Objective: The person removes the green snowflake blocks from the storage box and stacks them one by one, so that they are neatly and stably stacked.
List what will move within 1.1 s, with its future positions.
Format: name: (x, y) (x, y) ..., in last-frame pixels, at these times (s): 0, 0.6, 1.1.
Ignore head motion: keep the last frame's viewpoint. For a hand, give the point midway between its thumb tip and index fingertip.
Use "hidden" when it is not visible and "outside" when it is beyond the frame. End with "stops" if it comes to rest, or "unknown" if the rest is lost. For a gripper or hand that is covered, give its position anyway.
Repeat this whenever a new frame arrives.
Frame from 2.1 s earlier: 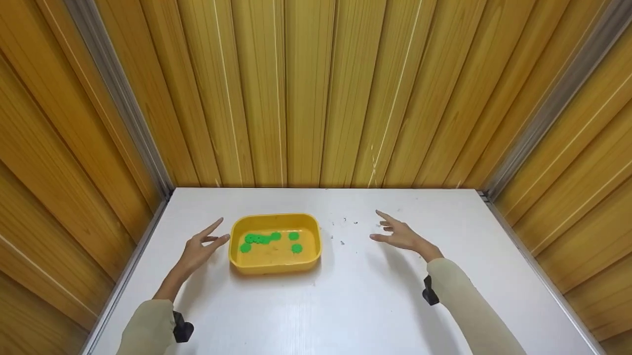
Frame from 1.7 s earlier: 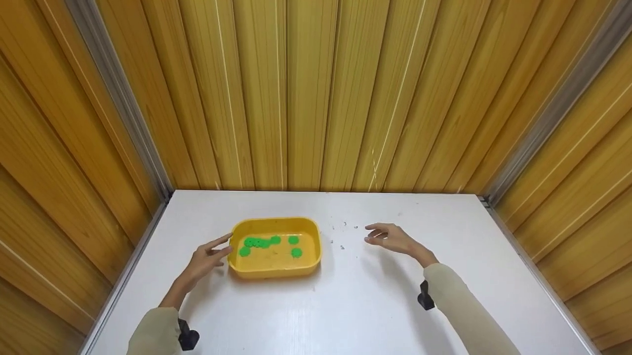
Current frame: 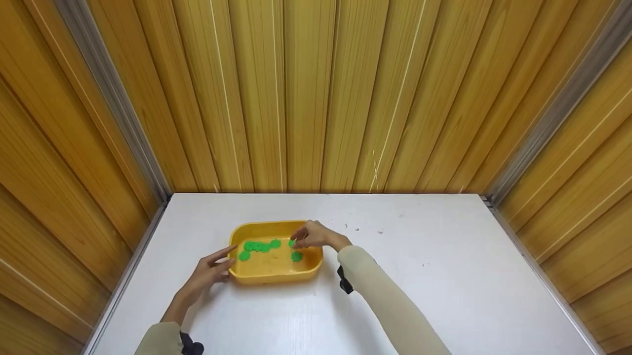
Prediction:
right hand: (298, 247) (299, 257) (300, 262)

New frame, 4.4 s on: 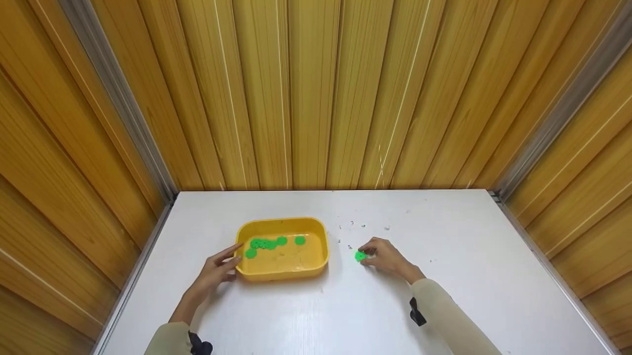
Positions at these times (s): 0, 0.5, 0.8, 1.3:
right hand: (365, 260) (366, 260) (366, 260) (360, 245)

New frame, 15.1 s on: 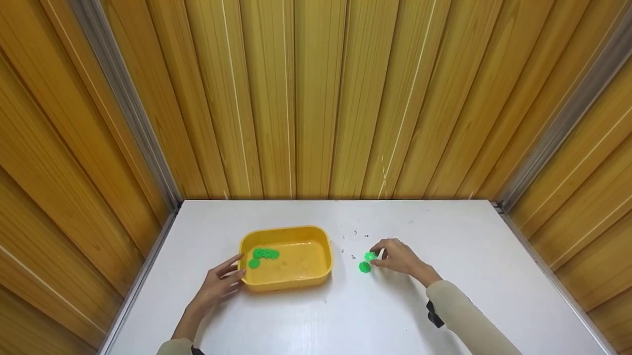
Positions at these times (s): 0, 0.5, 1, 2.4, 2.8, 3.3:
right hand: (376, 261) (372, 266) (371, 269) (370, 269) (371, 267) (356, 247)

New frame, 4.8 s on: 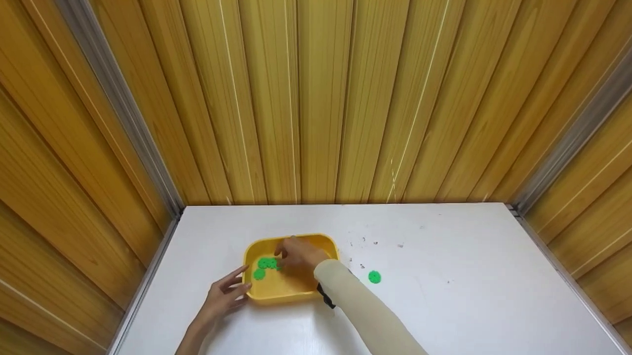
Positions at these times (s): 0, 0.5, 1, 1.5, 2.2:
green snowflake block: (273, 263) (273, 263) (279, 263) (288, 258) (307, 255)
right hand: (282, 263) (278, 267) (284, 267) (294, 264) (312, 262)

